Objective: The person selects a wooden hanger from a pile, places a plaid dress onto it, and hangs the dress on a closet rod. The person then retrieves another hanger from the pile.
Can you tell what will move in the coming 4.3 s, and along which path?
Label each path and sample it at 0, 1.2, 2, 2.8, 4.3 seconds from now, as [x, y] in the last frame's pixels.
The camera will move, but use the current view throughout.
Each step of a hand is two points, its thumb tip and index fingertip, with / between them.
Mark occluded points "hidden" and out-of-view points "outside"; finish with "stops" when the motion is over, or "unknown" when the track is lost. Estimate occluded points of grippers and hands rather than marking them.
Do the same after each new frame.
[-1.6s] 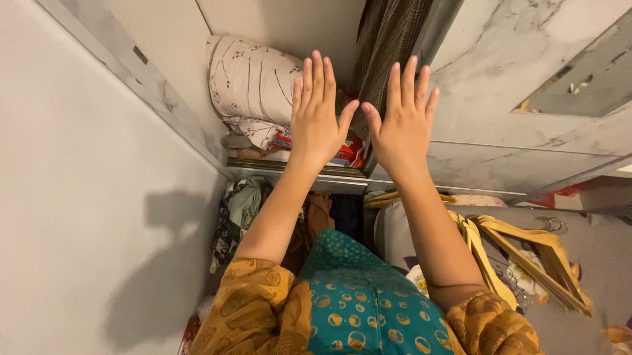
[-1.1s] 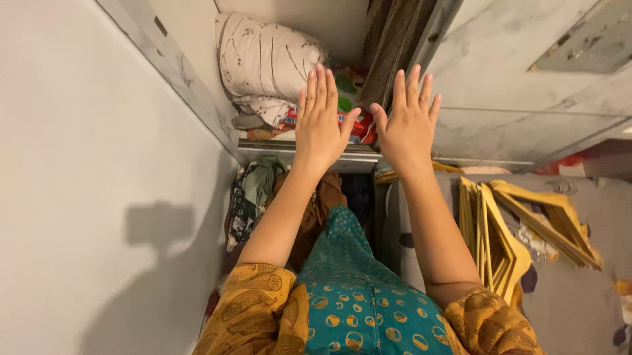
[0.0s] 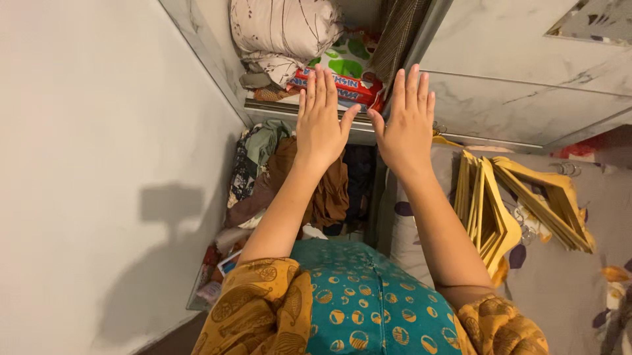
left hand: [357, 106]/[326, 70] [352, 99]/[327, 64] [348, 148]/[328, 118] [344, 140]/[323, 111] [398, 157]/[390, 132]
right hand: [370, 110]/[405, 72] [364, 101]/[394, 63] [358, 150]/[383, 121] [359, 140]/[385, 114] [406, 156]/[426, 146]

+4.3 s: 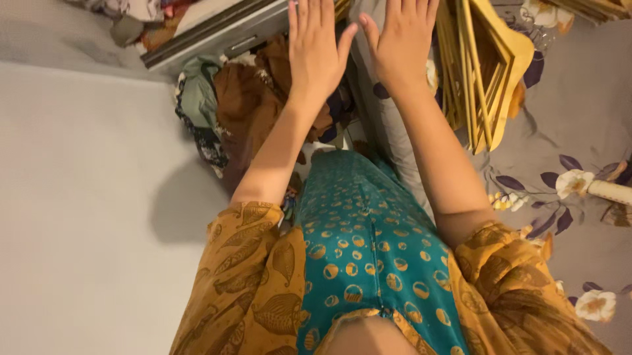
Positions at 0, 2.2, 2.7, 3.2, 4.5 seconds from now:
wooden hanger: [517, 49] [527, 65] [526, 58] [479, 60] [421, 11]
right hand: [364, 18]/outside [517, 106]/[538, 76] [512, 92]/[536, 64] [470, 83]/[494, 51] [506, 35]/[539, 10]

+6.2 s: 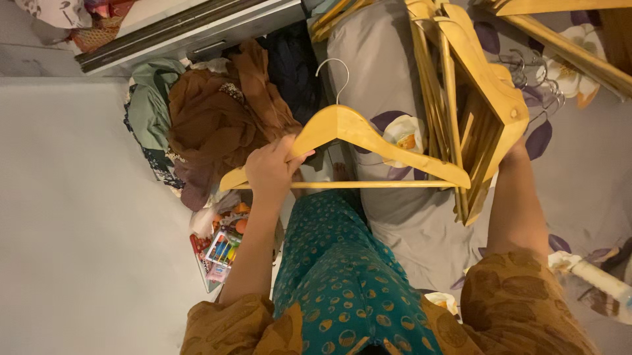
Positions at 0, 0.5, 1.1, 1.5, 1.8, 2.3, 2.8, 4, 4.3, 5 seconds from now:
wooden hanger: [339, 126] [337, 127] [336, 128] [311, 134] [292, 164] [271, 213] [274, 218] [277, 218] [277, 209] [280, 216]
stack of wooden hangers: [472, 106] [457, 94] [446, 89] [463, 114] stops
left hand: [311, 156]/[293, 139] [311, 157]/[291, 140] [309, 158]/[289, 141] [287, 166]/[267, 157] [269, 195]/[243, 190] [255, 242]/[227, 235] [259, 244]/[229, 220] [273, 240]/[236, 222] [267, 239]/[231, 221] [266, 245]/[237, 221]
right hand: [503, 103]/[482, 107] [488, 89]/[474, 95] [469, 89]/[461, 93] [517, 96]/[510, 97] [349, 198]/[341, 165] [329, 232]/[301, 220] [324, 233]/[299, 212] [322, 226]/[301, 200] [327, 215]/[307, 189] [315, 225]/[304, 195]

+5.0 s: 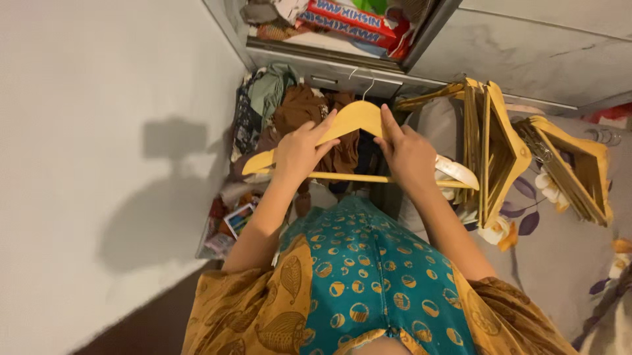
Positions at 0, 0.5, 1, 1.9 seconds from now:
wooden hanger: [360, 118] [365, 124] [372, 117] [397, 116]
left hand: [338, 142]/[335, 108] [342, 146]/[343, 111] [342, 140]/[344, 109] [341, 147]/[342, 120]
right hand: [376, 141]/[385, 105] [376, 144]/[389, 110] [381, 141]/[399, 104] [405, 138]/[427, 106]

